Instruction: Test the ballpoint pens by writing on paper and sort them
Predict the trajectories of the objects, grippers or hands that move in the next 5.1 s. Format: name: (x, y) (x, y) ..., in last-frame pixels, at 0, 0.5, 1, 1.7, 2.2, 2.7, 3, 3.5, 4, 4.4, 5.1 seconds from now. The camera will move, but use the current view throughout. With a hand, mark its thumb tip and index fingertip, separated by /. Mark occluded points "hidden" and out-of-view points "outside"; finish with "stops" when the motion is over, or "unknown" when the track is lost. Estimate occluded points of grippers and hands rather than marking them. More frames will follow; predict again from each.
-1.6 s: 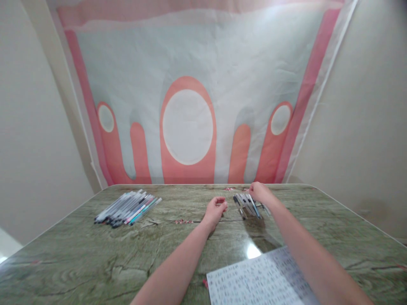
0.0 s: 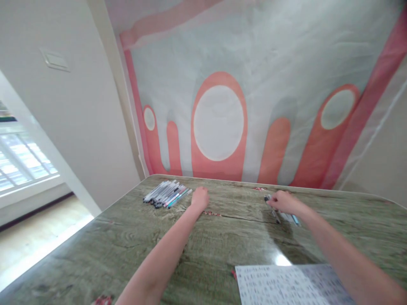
translucent white pen: hidden (185, 196) (222, 197) (244, 216) (243, 215) (244, 217) (244, 216) (244, 216) (245, 216) stops
notebook with handwriting: (289, 286) (289, 286) (289, 286) (289, 286) (289, 286) (289, 286) (289, 286) (281, 280) stops
left hand: (209, 196)/(210, 193) (191, 195)/(188, 194) (223, 195)/(223, 197) (252, 198)/(255, 205) (251, 199)/(253, 206) (254, 199)/(257, 210) (286, 272)/(273, 224) (279, 261)/(272, 219) (251, 207)/(252, 203) (250, 204)/(252, 203) (249, 202)/(252, 204)
right hand: (269, 202)/(277, 209) (265, 202)/(272, 208) (261, 202)/(265, 208) (252, 195)/(248, 197) (250, 196)/(251, 202) (256, 191)/(256, 195) (266, 188)/(265, 189) (260, 193)/(260, 193) (267, 198)/(266, 192) (267, 206)/(276, 209) (270, 203)/(273, 204)

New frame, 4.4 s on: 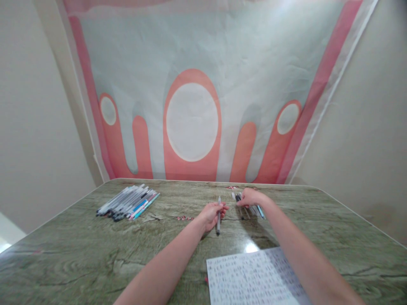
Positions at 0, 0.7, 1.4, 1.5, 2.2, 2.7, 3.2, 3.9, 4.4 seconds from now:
translucent white pen: (219, 215) (219, 215) (219, 213) (219, 214) (219, 216) (219, 216) (218, 213) (214, 203) (207, 195)
left hand: (224, 205)/(226, 204) (223, 204)/(226, 205) (224, 203)/(227, 205) (224, 204)/(228, 205) (225, 205)/(229, 207) (225, 205)/(228, 206) (223, 201)/(227, 203) (214, 195)/(216, 196) (205, 193)/(204, 192)
right hand: (239, 206)/(247, 207) (241, 202)/(244, 203) (222, 192)/(224, 198) (221, 193)/(223, 199) (234, 195)/(234, 197) (235, 195)/(235, 197) (220, 195)/(223, 201) (220, 193)/(221, 202) (217, 197)/(219, 206)

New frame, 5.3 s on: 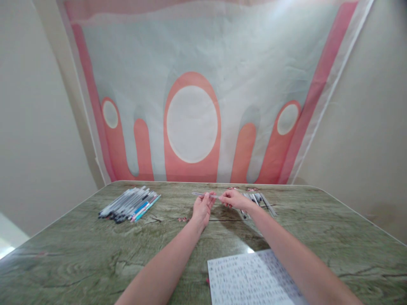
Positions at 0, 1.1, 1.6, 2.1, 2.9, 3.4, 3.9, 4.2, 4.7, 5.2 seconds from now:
translucent white pen: (209, 196) (208, 196) (208, 196) (208, 196) (190, 195) (214, 202) (218, 207) stops
thin black pen refill: hidden hidden hidden hidden (233, 188) (233, 205) stops
left hand: (208, 194)/(207, 196) (208, 194)/(206, 196) (208, 194)/(206, 196) (208, 194)/(206, 196) (191, 191)/(192, 194) (218, 201)/(216, 197) (221, 206)/(219, 200) stops

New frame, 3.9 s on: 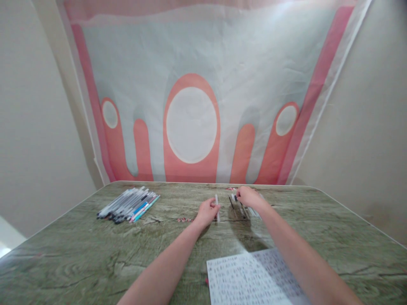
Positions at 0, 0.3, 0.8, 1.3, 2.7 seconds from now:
translucent white pen: (218, 208) (217, 208) (217, 208) (219, 209) (232, 206)
left hand: (220, 206)/(218, 200) (220, 206)/(218, 200) (220, 206)/(218, 200) (221, 204)/(218, 200) (196, 201)/(196, 198)
right hand: (239, 200)/(236, 200) (236, 198)/(235, 200) (235, 201)/(235, 200) (238, 192)/(239, 195) (239, 191)/(242, 195)

